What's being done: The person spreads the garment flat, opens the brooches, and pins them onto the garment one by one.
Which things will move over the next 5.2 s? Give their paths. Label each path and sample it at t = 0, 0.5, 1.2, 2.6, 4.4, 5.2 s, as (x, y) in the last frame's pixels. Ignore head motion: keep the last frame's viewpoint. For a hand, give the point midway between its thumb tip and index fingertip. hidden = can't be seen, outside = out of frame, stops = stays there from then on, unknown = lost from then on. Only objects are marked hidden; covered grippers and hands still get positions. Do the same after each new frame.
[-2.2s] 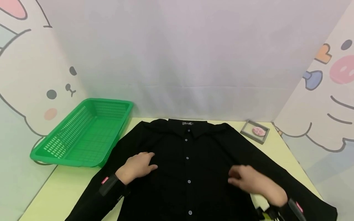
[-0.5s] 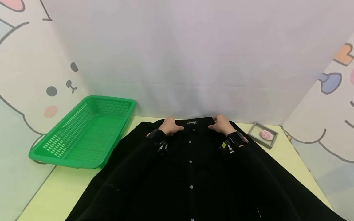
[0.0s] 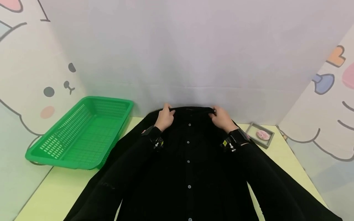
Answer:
black button-up shirt: (189, 172) (189, 172) (189, 172) (189, 173) (182, 173) (183, 172)
left hand: (176, 109) (172, 111) (172, 110) (183, 140) (185, 149) (173, 114)
right hand: (212, 115) (212, 117) (212, 112) (228, 125) (213, 119) (201, 116)

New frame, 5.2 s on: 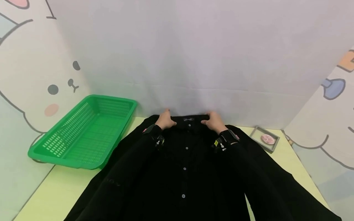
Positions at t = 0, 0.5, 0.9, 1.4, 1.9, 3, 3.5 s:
left hand: (176, 115) (178, 107) (178, 111) (174, 120) (173, 124) (191, 138) (163, 157)
right hand: (205, 118) (210, 110) (214, 117) (211, 126) (211, 129) (208, 134) (209, 163)

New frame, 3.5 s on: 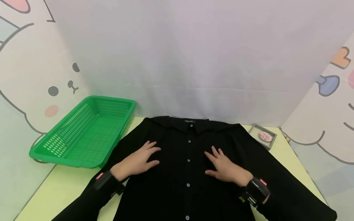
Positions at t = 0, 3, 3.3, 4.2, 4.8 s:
black button-up shirt: (189, 172) (199, 176) stops
right hand: (207, 161) (179, 177) unknown

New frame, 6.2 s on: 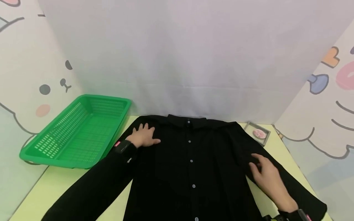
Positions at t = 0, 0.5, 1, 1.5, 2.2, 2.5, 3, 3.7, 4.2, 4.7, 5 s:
left hand: (159, 134) (165, 199) (162, 196) (139, 156) (136, 159) (135, 156) (136, 154) (139, 142) (161, 147) (171, 151) (170, 135)

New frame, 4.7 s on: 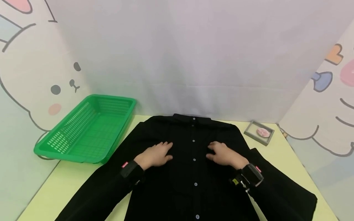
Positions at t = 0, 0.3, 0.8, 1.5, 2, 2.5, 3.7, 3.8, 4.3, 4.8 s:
left hand: (175, 149) (174, 134) (172, 130) (170, 139) (170, 139) (169, 138) (167, 126) (166, 124) (165, 139) (167, 152)
right hand: (210, 148) (212, 130) (214, 128) (212, 141) unknown

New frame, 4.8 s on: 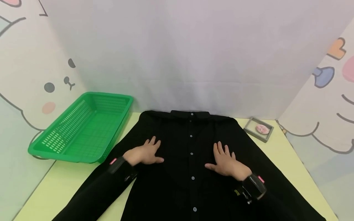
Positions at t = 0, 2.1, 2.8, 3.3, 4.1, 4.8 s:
left hand: (164, 151) (154, 179) (169, 144) (172, 139) (155, 157) (151, 211)
right hand: (212, 154) (232, 195) (216, 152) (215, 151) (216, 165) (232, 202)

